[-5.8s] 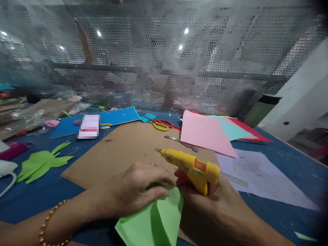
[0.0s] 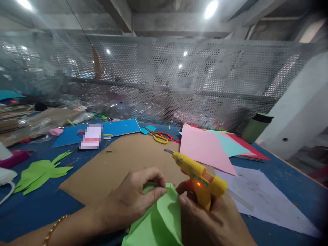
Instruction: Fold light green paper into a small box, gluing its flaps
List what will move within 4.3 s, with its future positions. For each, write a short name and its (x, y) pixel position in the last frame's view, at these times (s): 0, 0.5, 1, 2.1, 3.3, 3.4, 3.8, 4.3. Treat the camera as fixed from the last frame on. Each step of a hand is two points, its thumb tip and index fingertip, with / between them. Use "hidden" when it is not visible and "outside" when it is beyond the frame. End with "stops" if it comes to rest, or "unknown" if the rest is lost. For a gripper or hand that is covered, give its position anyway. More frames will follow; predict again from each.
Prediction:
light green folded paper box: (159, 220) (159, 223) (157, 223) (158, 225) (167, 207) (168, 207) (163, 203) (151, 207)
yellow hot glue gun: (201, 178) (200, 178) (198, 178) (197, 179) (207, 171) (208, 172) (203, 172) (214, 169)
left hand: (162, 189)/(163, 190) (169, 192)/(169, 193) (171, 192)/(170, 196) (170, 189)/(171, 197) (170, 186)/(173, 192) (172, 187)/(172, 191) (171, 189)/(170, 184) (157, 191)/(157, 189)
right hand: (181, 193)/(180, 194) (178, 194)/(178, 196) (176, 195)/(178, 196) (177, 196)/(178, 198) (186, 182)/(191, 180) (186, 181)/(191, 181) (182, 184)/(185, 187) (197, 175)/(197, 183)

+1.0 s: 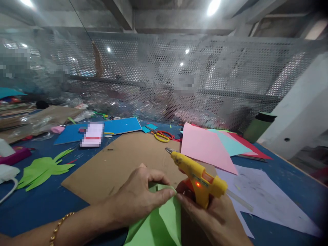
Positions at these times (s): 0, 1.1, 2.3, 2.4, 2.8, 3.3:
light green folded paper box: (159, 221) (160, 223) (169, 205) (169, 205) (164, 201) (153, 205)
yellow hot glue gun: (200, 177) (199, 178) (209, 171) (210, 171) (205, 171) (217, 169)
left hand: (172, 190)/(172, 195) (171, 187)/(173, 196) (172, 185)/(175, 190) (173, 186)/(174, 189) (173, 187)/(171, 182) (158, 190)/(159, 187)
right hand: (178, 193)/(179, 195) (179, 194)/(179, 196) (188, 181)/(192, 179) (187, 180)/(192, 180) (184, 182)/(186, 186) (200, 174)/(199, 182)

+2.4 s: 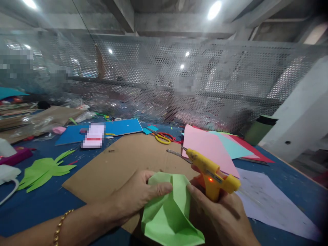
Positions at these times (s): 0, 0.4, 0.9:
light green folded paper box: (171, 208) (166, 204) (154, 208)
yellow hot glue gun: (212, 174) (207, 174) (219, 172)
left hand: (176, 188)/(176, 192) (175, 190)/(173, 185) (159, 192)/(160, 190)
right hand: (189, 183)/(194, 182) (186, 185)/(188, 189) (202, 176)/(201, 185)

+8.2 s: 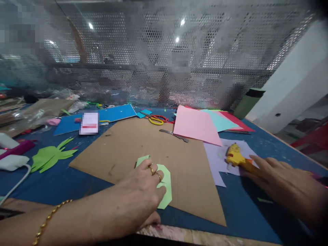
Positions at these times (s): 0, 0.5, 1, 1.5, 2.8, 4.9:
light green folded paper box: (159, 180) (158, 179) (159, 179) (159, 179) (150, 183) (145, 188)
left hand: (161, 220)/(159, 195) (161, 210)/(162, 193) (159, 210)/(162, 193) (160, 209)/(162, 195) (165, 147)/(158, 148) (144, 162)/(136, 164)
right hand: (241, 169)/(244, 163) (171, 199)/(165, 192) (176, 195)/(166, 182) (177, 201)/(166, 187) (173, 205)/(166, 195) (178, 179)/(191, 198)

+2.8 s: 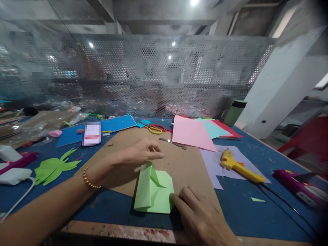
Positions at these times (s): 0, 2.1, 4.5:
light green folded paper box: (155, 190) (151, 193) (153, 157)
left hand: (167, 155)/(160, 156) (149, 169)/(141, 172) (149, 158)/(153, 151)
right hand: (177, 210)/(171, 201) (180, 185)/(193, 202) (159, 159)/(154, 153)

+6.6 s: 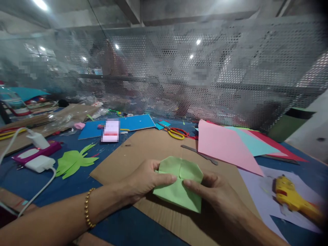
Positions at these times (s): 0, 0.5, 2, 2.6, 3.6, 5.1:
light green folded paper box: (179, 183) (181, 187) (181, 193) (184, 193) (182, 195) (182, 197)
left hand: (182, 180)/(183, 177) (186, 184)/(183, 181) (176, 167)/(178, 170) (158, 150)/(166, 155) (167, 168)/(173, 162) (172, 161)/(167, 167)

